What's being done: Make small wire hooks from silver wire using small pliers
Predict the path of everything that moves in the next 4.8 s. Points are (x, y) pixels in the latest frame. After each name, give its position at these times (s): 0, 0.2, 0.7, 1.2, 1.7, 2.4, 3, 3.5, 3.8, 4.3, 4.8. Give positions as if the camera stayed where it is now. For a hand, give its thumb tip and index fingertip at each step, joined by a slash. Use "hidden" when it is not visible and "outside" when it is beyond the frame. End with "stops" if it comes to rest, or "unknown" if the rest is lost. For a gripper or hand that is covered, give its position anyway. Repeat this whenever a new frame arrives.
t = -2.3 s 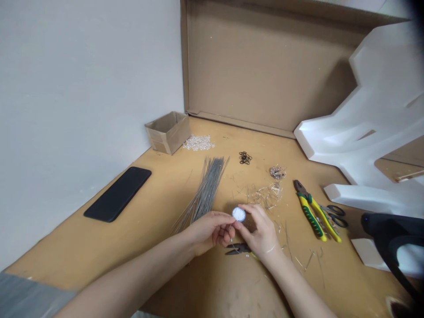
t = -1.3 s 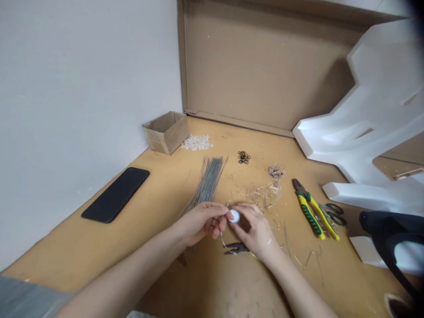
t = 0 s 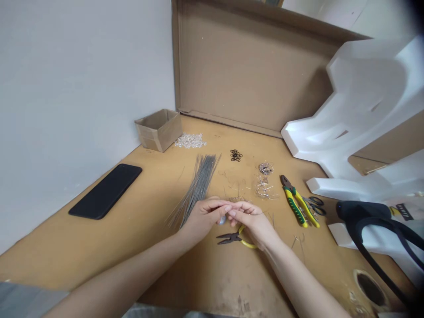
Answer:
thin silver wire piece: (232, 209) (236, 212) (263, 203) (274, 200) (272, 200) (246, 208) (243, 214) (242, 217) (243, 217) (245, 212) (246, 213)
left hand: (231, 207)/(235, 209) (233, 212)/(240, 212) (243, 207)/(247, 206) (240, 210)/(240, 214) (242, 208)/(241, 211) (236, 204)/(234, 206) (215, 184)/(237, 187) (217, 184)/(241, 188) (219, 183)/(240, 190) (223, 187)/(237, 197) (216, 181)/(240, 187)
right hand: (229, 213)/(229, 213) (233, 216)/(232, 216) (264, 201)/(261, 204) (272, 199)/(270, 203) (272, 199)/(270, 203) (253, 209)/(251, 214) (247, 216)/(248, 223) (245, 220)/(248, 226) (245, 218)/(248, 225) (251, 215)/(252, 221) (252, 213)/(253, 221)

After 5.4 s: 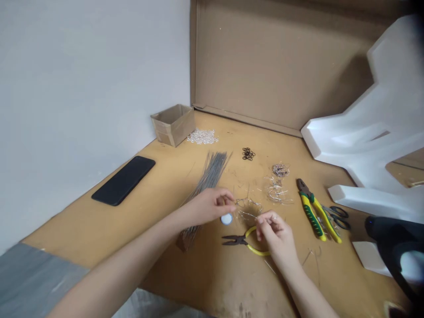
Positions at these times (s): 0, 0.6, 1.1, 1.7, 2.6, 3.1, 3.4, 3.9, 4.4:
small blue tube with round white end: (227, 219) (229, 216) (232, 221) (233, 221) (234, 220) (236, 218) (238, 218) (260, 206) (287, 167)
thin silver wire piece: (252, 216) (244, 222) (245, 223) (245, 222) (245, 223) (248, 225) (254, 220) (285, 196) (317, 182)
left hand: (235, 209)/(235, 204) (227, 221)/(232, 217) (228, 225)/(235, 220) (228, 225)/(235, 220) (231, 226)/(236, 220) (233, 226)/(240, 217) (235, 229)/(242, 218) (251, 216)/(260, 200) (271, 183)/(277, 164)
right hand: (257, 217)/(258, 225) (248, 225)/(248, 229) (249, 224)/(250, 231) (249, 225)/(250, 232) (249, 226)/(249, 231) (253, 229)/(253, 236) (259, 226)/(259, 232) (299, 194)/(300, 205) (342, 188)/(337, 204)

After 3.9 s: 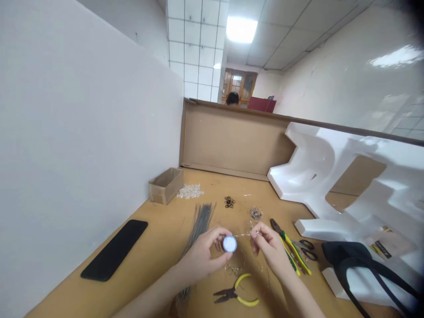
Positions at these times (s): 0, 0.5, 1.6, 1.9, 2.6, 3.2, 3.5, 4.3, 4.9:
small blue tube with round white end: (229, 244) (235, 220) (241, 222) stops
thin silver wire piece: (245, 235) (257, 223) stops
left hand: (228, 254)/(232, 241) (235, 228)/(236, 216) (240, 230)/(241, 220) stops
right hand: (252, 232)/(254, 240) (266, 225)/(268, 235) (259, 223)/(260, 231) stops

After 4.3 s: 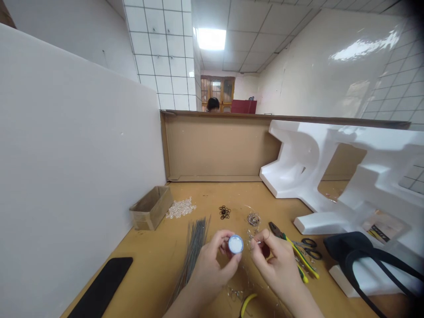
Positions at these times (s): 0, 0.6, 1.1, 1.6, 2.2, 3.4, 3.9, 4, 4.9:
small blue tube with round white end: (235, 245) (235, 245) (235, 245) (236, 245) (236, 245) (235, 245) (231, 253) (226, 264) (219, 290)
thin silver wire piece: (252, 240) (251, 242) (251, 241) (251, 241) (252, 241) (251, 238) (249, 236) (249, 240) (233, 270)
left hand: (237, 253)/(236, 239) (237, 254)/(236, 239) (237, 255)/(236, 240) (237, 254)/(236, 240) (237, 254)/(236, 239) (237, 253)/(236, 240) (231, 262)/(232, 251) (227, 272)/(228, 262) (224, 281)/(222, 268)
right hand: (254, 243)/(256, 252) (252, 243)/(255, 253) (252, 244)/(255, 254) (253, 244)/(255, 254) (253, 244)/(254, 254) (251, 243)/(253, 254) (254, 235)/(258, 242) (255, 238)/(258, 244) (241, 265)/(240, 275)

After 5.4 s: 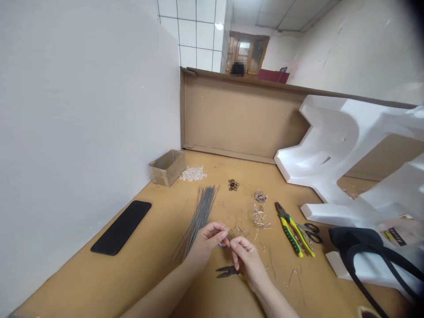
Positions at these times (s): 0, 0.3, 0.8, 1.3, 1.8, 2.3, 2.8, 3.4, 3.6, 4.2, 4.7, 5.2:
thin silver wire piece: (230, 238) (229, 241) (228, 240) (229, 241) (230, 241) (231, 241) (233, 243) (233, 242) (232, 243) (232, 243) (228, 243) (235, 247)
left hand: (228, 233)/(226, 234) (226, 234)/(224, 235) (222, 230)/(223, 231) (228, 235)/(227, 238) (228, 237)/(227, 236) (230, 239)/(230, 243) (231, 244)/(229, 245) (232, 243)/(231, 243) (230, 244)/(230, 245) (231, 243)/(230, 249) (227, 236)/(226, 242) (219, 227)/(218, 232)
right hand: (233, 241)/(230, 249) (232, 243)/(229, 250) (232, 242)/(229, 250) (231, 242)/(228, 250) (233, 241)/(229, 249) (234, 241)/(230, 253) (234, 243)/(229, 255) (235, 243)/(231, 255) (234, 244)/(231, 256) (233, 245)/(231, 257) (230, 246)/(227, 256) (242, 239)/(232, 242)

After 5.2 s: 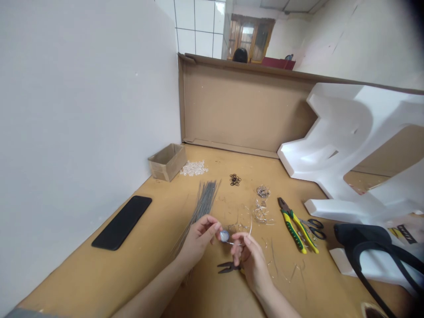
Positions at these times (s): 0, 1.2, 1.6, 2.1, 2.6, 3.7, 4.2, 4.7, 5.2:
thin silver wire piece: (237, 245) (229, 236) (233, 239) (232, 238) (232, 238) (234, 240) (235, 243) (235, 242) (229, 232)
left hand: (221, 224)/(220, 229) (221, 225)/(221, 229) (230, 241)/(232, 242) (230, 239)/(231, 240) (231, 235)/(229, 242) (233, 240)/(230, 246) (232, 244)/(232, 247) (234, 244)/(233, 245) (225, 231)/(224, 234)
right hand: (244, 237)/(233, 239) (234, 247)/(231, 251) (233, 246)/(228, 243) (233, 248)/(228, 247) (234, 247)/(230, 250) (235, 250)/(230, 254) (235, 251)/(230, 251) (236, 251)/(232, 255) (237, 241)/(231, 237)

